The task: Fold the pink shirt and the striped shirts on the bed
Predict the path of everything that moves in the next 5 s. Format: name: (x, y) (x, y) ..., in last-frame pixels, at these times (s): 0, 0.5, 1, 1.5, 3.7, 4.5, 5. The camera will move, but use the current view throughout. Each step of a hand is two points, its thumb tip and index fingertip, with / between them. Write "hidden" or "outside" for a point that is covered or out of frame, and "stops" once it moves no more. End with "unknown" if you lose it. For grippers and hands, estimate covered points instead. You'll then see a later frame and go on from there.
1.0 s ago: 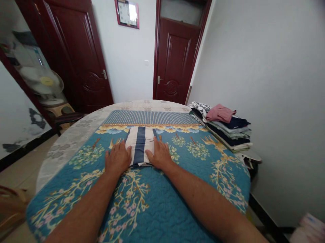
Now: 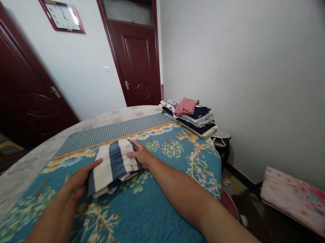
blue and white striped shirt: (115, 166) (123, 157) (122, 151) (100, 158) (148, 130) stops
pink shirt: (186, 106) (186, 106) (186, 106) (186, 106) (181, 105) (166, 114) (151, 124)
right hand: (126, 157)/(129, 141) (133, 144)/(130, 143) (132, 149)/(126, 152) (144, 140)/(135, 146) (176, 112)/(177, 109) unknown

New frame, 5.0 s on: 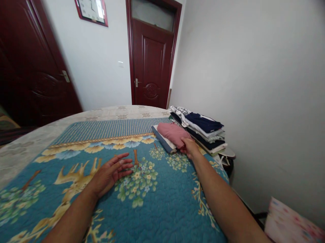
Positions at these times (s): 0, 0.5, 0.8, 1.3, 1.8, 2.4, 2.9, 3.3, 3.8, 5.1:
pink shirt: (173, 134) (186, 138) stops
folded navy shirt: (204, 122) (204, 122) (206, 121) (203, 118) (182, 108) (174, 127) (177, 141) stops
light grey shirt: (206, 133) (206, 133) (206, 133) (206, 133) (206, 133) (206, 133) (202, 123) (203, 120) (173, 127) (172, 129)
white shirt with black print: (179, 113) (179, 113) (179, 113) (179, 113) (179, 113) (179, 113) (179, 113) (179, 113) (179, 113) (186, 115)
right hand: (180, 139)/(181, 141) (208, 133)/(209, 127) (205, 131)/(211, 124) (208, 124)/(209, 124) (188, 124)/(188, 123) (189, 137)/(188, 129) (206, 129)/(206, 126) (212, 123)/(212, 123) (173, 134)/(171, 131) (187, 124)/(184, 122)

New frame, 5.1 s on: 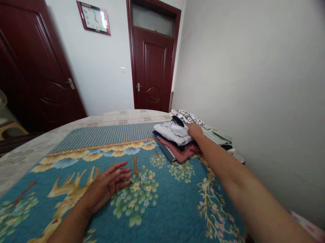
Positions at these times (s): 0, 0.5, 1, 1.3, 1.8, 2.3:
white shirt with black print: (189, 119) (169, 102) (98, 189) (104, 223) (98, 228) (95, 215)
left hand: (124, 170)/(127, 163) (123, 171)/(127, 162) (107, 164)/(113, 162) (98, 166)/(103, 164) (112, 179)/(114, 179) (72, 171)/(63, 168)
right hand: (190, 128)/(187, 126) (181, 94)/(182, 89) (154, 143)/(155, 138) (157, 154)/(155, 151) (147, 165)/(147, 165) (168, 149)/(167, 144)

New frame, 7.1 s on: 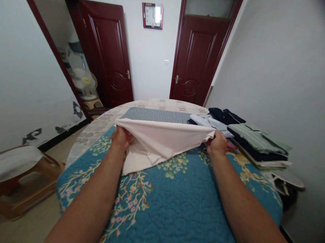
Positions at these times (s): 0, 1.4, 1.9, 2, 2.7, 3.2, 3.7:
white shirt with black print: (162, 142) (162, 142) (169, 142) (170, 143) (159, 147) (169, 149) (171, 148)
left hand: (119, 119)/(128, 120) (140, 133)/(138, 119) (138, 139)/(134, 133) (136, 138)/(135, 134) (136, 123)/(134, 123) (169, 147)/(166, 128) (161, 146)/(167, 130)
right hand: (215, 129)/(214, 132) (207, 128)/(203, 128) (225, 129)/(220, 126) unknown

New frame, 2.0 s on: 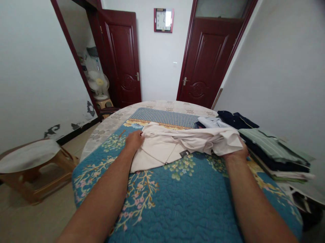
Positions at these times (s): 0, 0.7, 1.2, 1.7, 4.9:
white shirt with black print: (177, 144) (166, 147) (177, 150) (178, 149) (165, 151)
left hand: (144, 137)/(143, 134) (145, 122)/(143, 123) (176, 147)/(173, 129) (168, 147)/(175, 131) unknown

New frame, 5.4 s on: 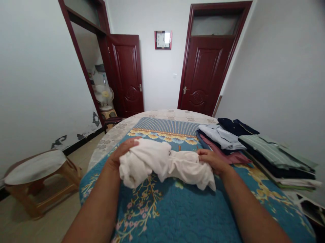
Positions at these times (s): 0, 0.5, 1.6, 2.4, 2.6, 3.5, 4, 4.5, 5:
white shirt with black print: (162, 163) hidden (154, 156) (155, 145) (145, 84) (124, 129) (128, 127) stops
right hand: (195, 158)/(197, 157) (189, 158)/(191, 160) (188, 158)/(190, 160) (187, 157)/(189, 160) (187, 157)/(189, 160) (187, 158)/(190, 162) (187, 157)/(189, 159) (188, 158)/(189, 158) (187, 161)/(187, 162)

